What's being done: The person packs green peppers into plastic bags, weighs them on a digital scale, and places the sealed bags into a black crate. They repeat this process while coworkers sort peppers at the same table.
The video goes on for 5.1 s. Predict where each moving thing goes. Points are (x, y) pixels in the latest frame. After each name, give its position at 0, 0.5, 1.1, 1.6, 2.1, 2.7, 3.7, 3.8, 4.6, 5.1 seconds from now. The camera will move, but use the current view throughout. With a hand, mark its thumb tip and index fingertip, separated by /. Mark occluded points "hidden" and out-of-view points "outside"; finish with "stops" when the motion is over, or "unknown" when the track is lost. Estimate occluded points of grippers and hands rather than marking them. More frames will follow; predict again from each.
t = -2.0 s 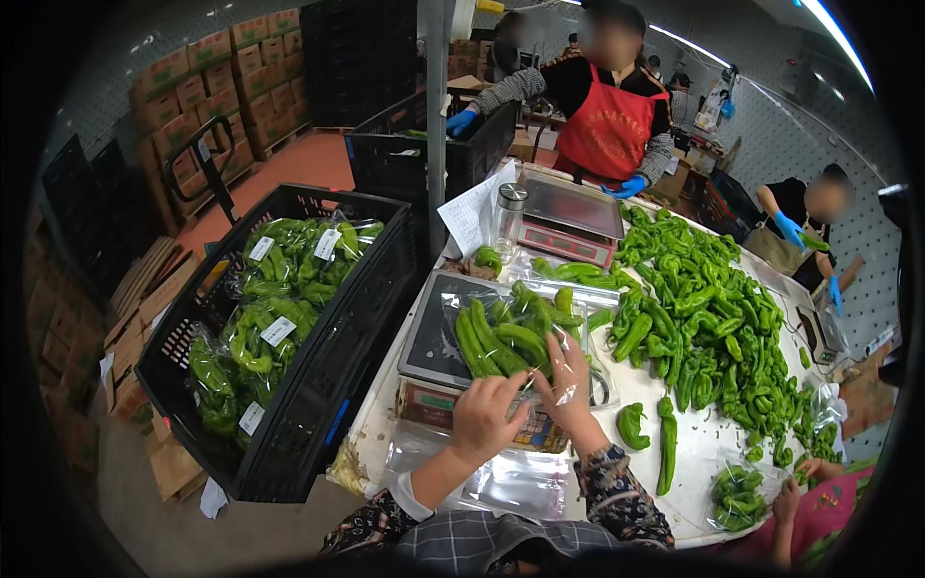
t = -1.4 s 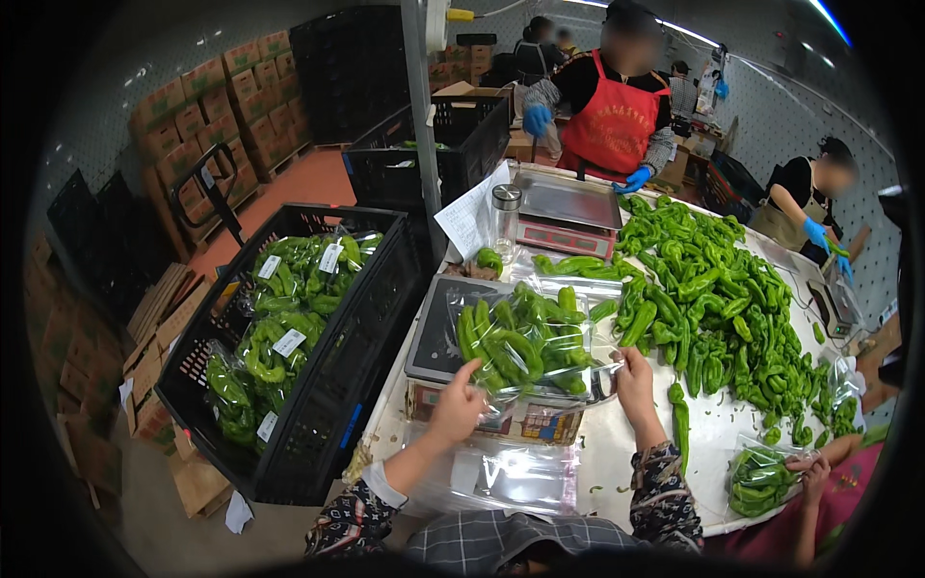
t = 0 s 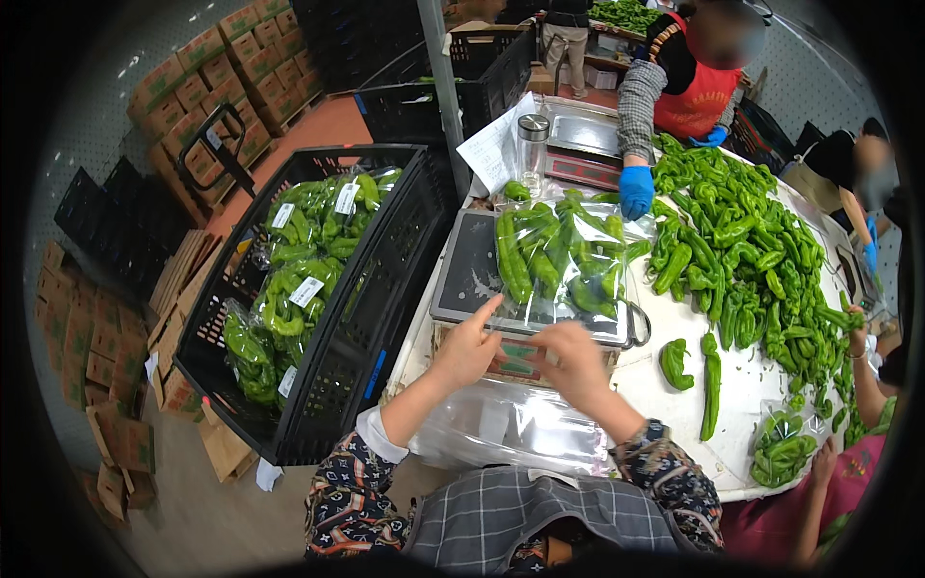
clear plastic bag of green peppers: (559, 263) (559, 263) (559, 263) (559, 263) (564, 280) (567, 290) (151, 304) (153, 297) (173, 307) (183, 304)
left hand: (498, 336)/(498, 299) (498, 336)/(495, 295) (487, 335)/(482, 295) (472, 343)/(456, 294) (494, 283)/(506, 298) (547, 296)/(558, 294) (143, 328)/(140, 307) (149, 318)/(145, 301) (166, 326)/(166, 309) (185, 322)/(178, 304)
right hand: (532, 360)/(535, 344) (519, 416)/(527, 405) (551, 402)/(556, 396) (725, 344)/(743, 329) (647, 299)/(642, 320) (633, 299)/(621, 299) (597, 364)/(591, 371) (598, 351)/(593, 361) (402, 278)/(377, 250) (328, 354)/(323, 338)

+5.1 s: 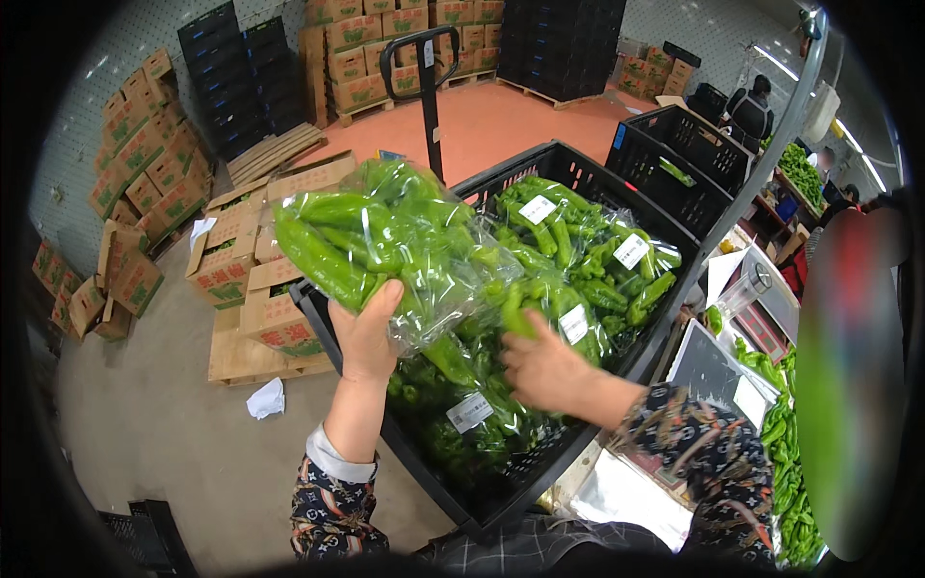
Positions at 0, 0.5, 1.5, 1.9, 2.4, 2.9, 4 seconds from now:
clear plastic bag of green peppers: (390, 249) (484, 212) (492, 254) (484, 256) (477, 278) stops
left hand: (395, 285)/(375, 242) (486, 282)/(492, 257) (500, 270)/(529, 227) (521, 301)/(540, 271) (415, 367)/(408, 381) (414, 353)/(395, 357) (442, 419)/(431, 417)
right hand: (525, 395)/(524, 374) (551, 375)/(552, 362) (556, 355)/(552, 320) (554, 369)/(545, 341) (564, 350)/(559, 338) (569, 337)/(565, 333) (571, 335)/(573, 336)

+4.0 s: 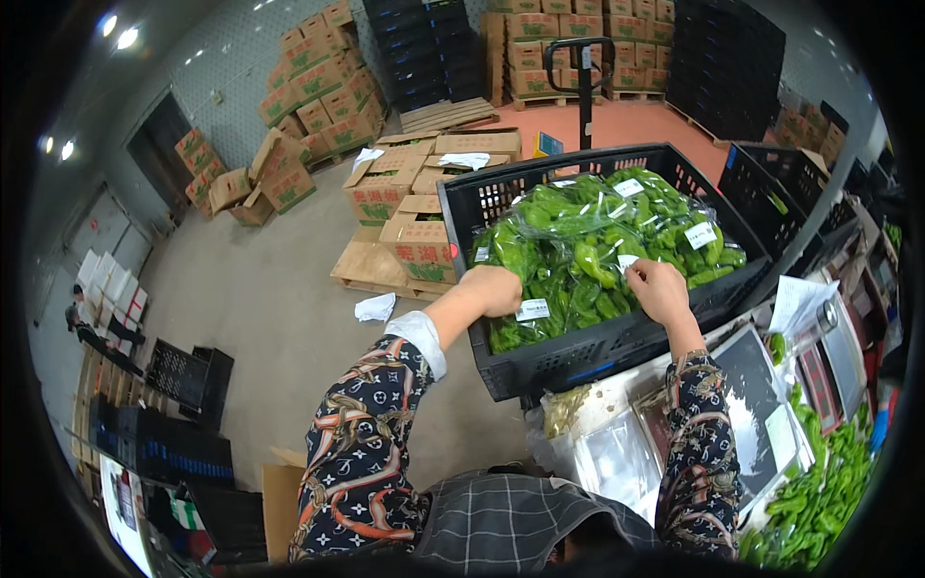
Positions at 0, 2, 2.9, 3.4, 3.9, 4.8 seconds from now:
clear plastic bag of green peppers: (569, 210) (501, 233) (244, 307) (195, 307) (189, 266) (242, 162)
black plastic crate of bagged peppers: (596, 269) (519, 275) (284, 328) (229, 314) (214, 279) (250, 181)
left hand: (513, 303)/(507, 303) (382, 296)/(383, 284) (204, 385)/(203, 375) (169, 393)/(169, 392) (152, 322)/(153, 320) (209, 181)/(211, 179)
right hand: (631, 271)/(635, 278) (686, 214)/(694, 218) (368, 233)/(387, 227) (279, 248)/(285, 243) (275, 238)/(281, 234) (300, 170)/(308, 170)

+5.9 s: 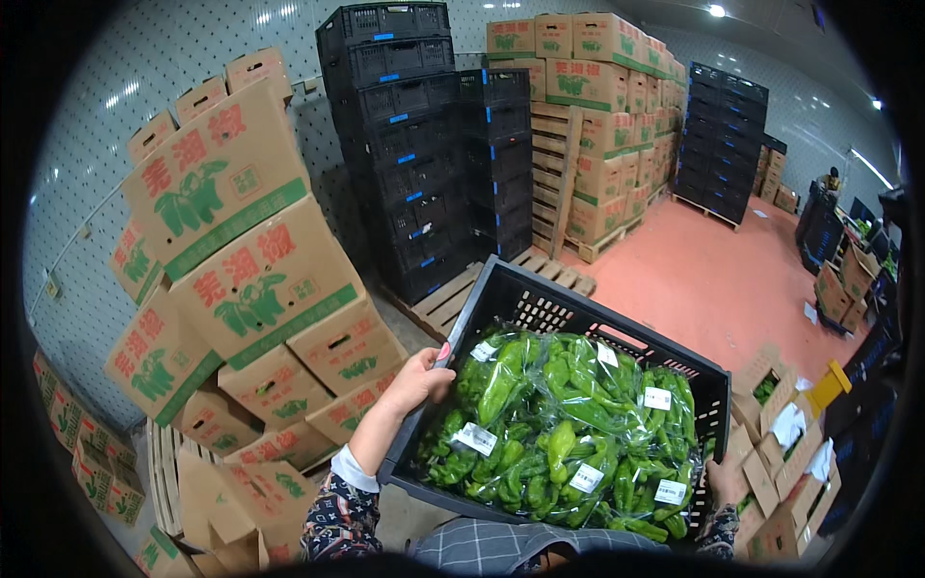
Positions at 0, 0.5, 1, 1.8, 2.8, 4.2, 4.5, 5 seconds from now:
clear plastic bag of green peppers: (593, 383) (584, 271) (576, 232) (557, 59) hidden hidden hidden hidden
black plastic crate of bagged peppers: (564, 416) (572, 335) (562, 285) (556, 112) (517, 97) (505, 54) (503, 57) (477, 63)
left hand: (456, 377)/(455, 363) (490, 248)/(489, 243) (507, 209)/(502, 206) (491, 36)/(495, 35) (476, 22)/(476, 24) (465, 14)/(466, 18) (464, 19)/(462, 20) (455, 17)/(449, 12)
right hand: (714, 465)/(718, 454) (690, 358)/(692, 361) (670, 306)/(669, 312) (654, 107)/(653, 114) (582, 49)/(580, 50) (549, 15)/(550, 10) (516, 12)/(516, 14) (490, 27)/(490, 26)

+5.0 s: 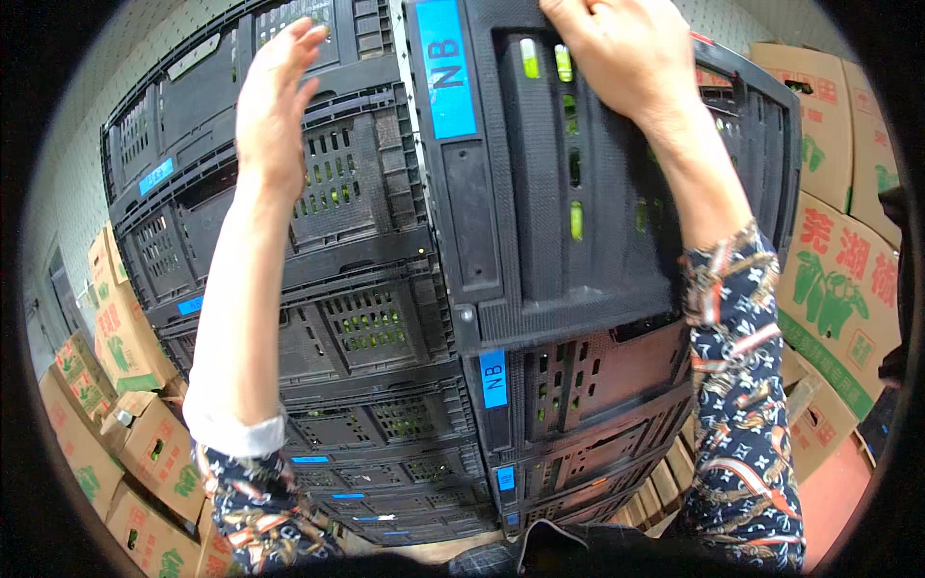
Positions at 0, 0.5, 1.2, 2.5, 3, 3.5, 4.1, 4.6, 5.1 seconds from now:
black plastic crate of bagged peppers: (600, 181) (621, 172) (605, 174) (557, 182) (532, 182) hidden hidden hidden hidden
left hand: (297, 37)/(322, 18) (464, 29)/(452, 24) (522, 29)/(486, 57) outside/(435, 21) unknown
right hand: (557, 45)/(559, 40) (533, 35)/(546, 46) (554, 37)/(572, 57) (631, 442)/(629, 424) outside outside outside unknown

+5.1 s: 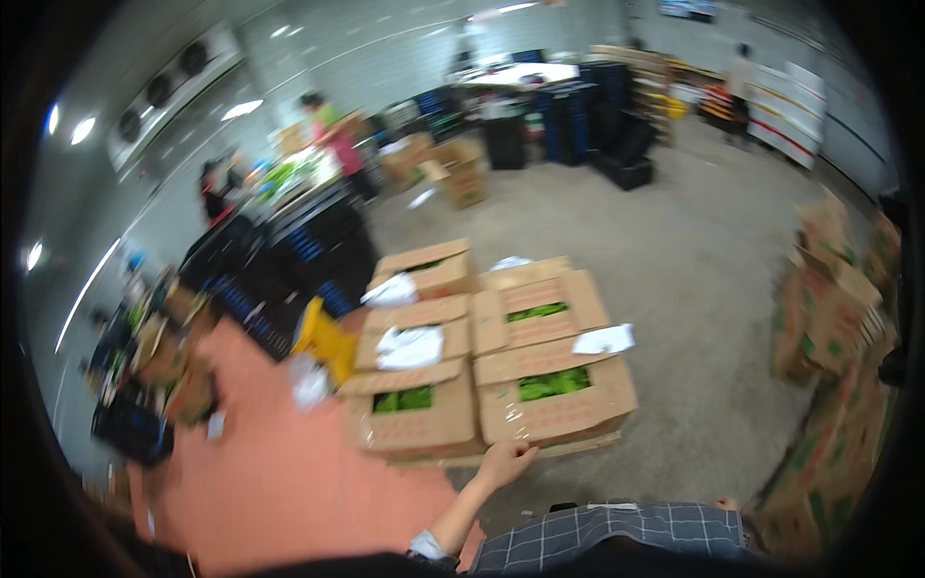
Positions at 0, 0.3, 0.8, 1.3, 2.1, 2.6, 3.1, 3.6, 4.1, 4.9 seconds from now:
left hand: (542, 449)/(534, 457) (661, 439)/(646, 449) (721, 354)/(709, 366) (718, 248)/(712, 257) (643, 174)/(640, 182) (580, 155)/(580, 164) (519, 153)/(518, 159) (462, 163)/(462, 170) (404, 171)/(406, 175) (375, 197)/(378, 201)
right hand: (710, 505)/(710, 509) (726, 521)/(724, 525) (757, 408)/(754, 411) (759, 327)/(757, 331) (701, 228)/(700, 231) (637, 175)/(638, 178) (548, 154)/(548, 157) (499, 167)/(500, 170) (432, 176)/(432, 179) (332, 210)/(327, 212)

